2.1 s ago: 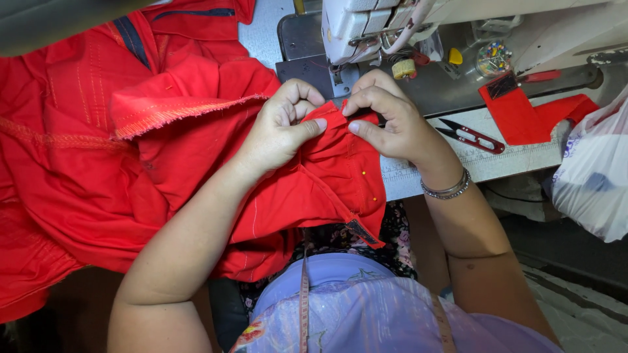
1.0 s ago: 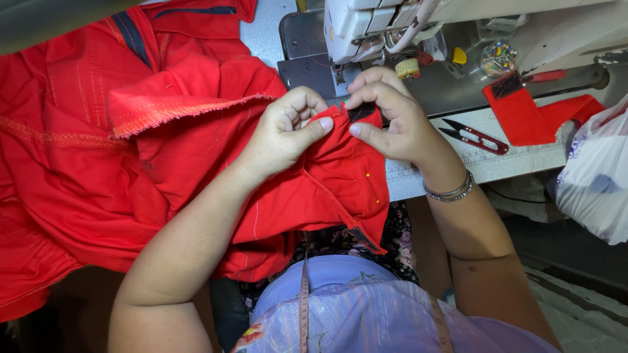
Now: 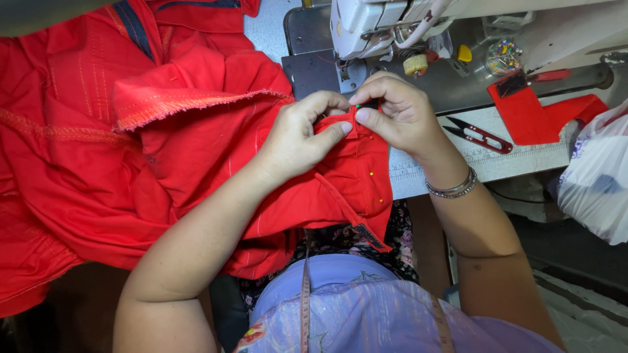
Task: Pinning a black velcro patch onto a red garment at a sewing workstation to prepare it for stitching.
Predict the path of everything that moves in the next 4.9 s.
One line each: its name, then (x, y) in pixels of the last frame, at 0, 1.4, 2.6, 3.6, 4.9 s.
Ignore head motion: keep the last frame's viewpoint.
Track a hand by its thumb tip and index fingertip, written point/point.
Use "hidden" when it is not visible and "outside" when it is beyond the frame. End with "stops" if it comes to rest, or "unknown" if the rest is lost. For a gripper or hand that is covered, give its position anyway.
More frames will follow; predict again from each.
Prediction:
left hand: (349, 124)/(351, 106) (336, 116)/(338, 97) (324, 115)/(326, 110) (327, 114)/(328, 113) (325, 123)/(326, 90)
right hand: (354, 113)/(353, 98) (505, 61)/(506, 70) (356, 91)/(345, 87) (345, 100)/(341, 97) (348, 102)/(347, 87)

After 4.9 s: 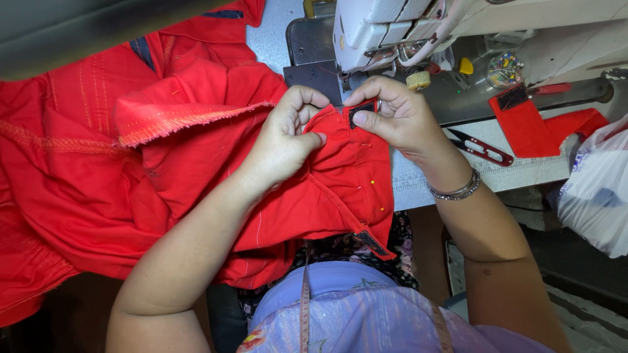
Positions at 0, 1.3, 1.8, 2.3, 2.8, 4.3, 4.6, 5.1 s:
left hand: (328, 135)/(329, 102) (345, 147)/(320, 111) (342, 141)/(324, 110) (337, 138)/(326, 122) (334, 137)/(325, 120) (333, 128)/(338, 121) stops
right hand: (352, 115)/(350, 99) (350, 127)/(358, 105) (358, 129)/(359, 106) (362, 123)/(357, 112) (351, 127)/(348, 119) (350, 125)/(347, 100) (356, 115)/(345, 109) (353, 121)/(349, 100)

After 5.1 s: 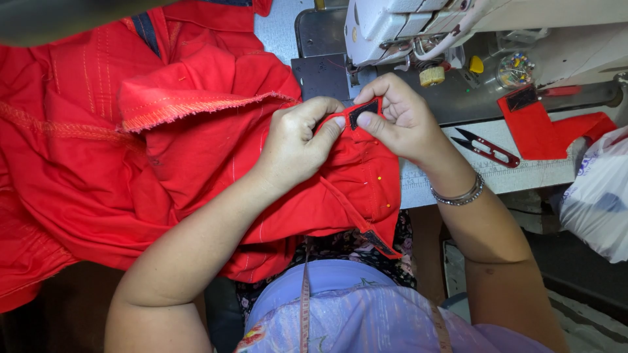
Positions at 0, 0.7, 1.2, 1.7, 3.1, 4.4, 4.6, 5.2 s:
left hand: (340, 119)/(346, 115) (334, 119)/(337, 115) (332, 121)/(334, 120) (336, 118)/(337, 113) (345, 118)/(347, 116) (342, 119)/(339, 97) (341, 117)/(342, 101) (343, 123)/(342, 109)
right hand: (362, 116)/(359, 94) (345, 123)/(352, 108) (355, 115)/(357, 118) (353, 115)/(351, 117) (353, 125)/(354, 107) (352, 119)/(352, 115) (352, 123)/(354, 112) (350, 127)/(351, 120)

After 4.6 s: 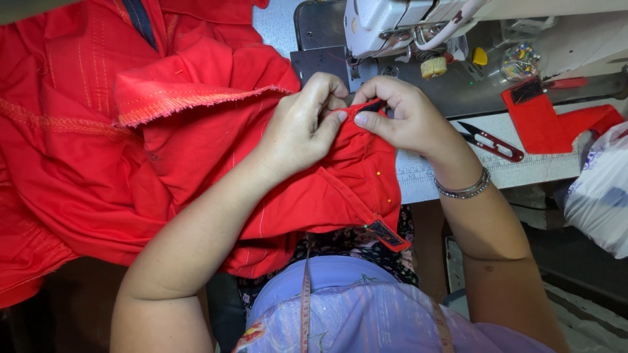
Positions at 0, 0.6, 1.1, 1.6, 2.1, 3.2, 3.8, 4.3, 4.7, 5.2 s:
left hand: (341, 111)/(342, 94) (343, 118)/(341, 103) (343, 116)/(339, 98) (344, 113)/(342, 94) (346, 110)/(353, 106) (341, 108)/(336, 113) (340, 114)/(338, 110) (338, 108)/(341, 105) (336, 105)/(334, 108) (340, 111)/(331, 115)
right hand: (352, 118)/(354, 106) (350, 122)/(351, 114) (356, 116)/(353, 101) (359, 103)/(353, 96) (363, 97)/(356, 100) (358, 107)/(364, 110) (354, 110)/(358, 111) stops

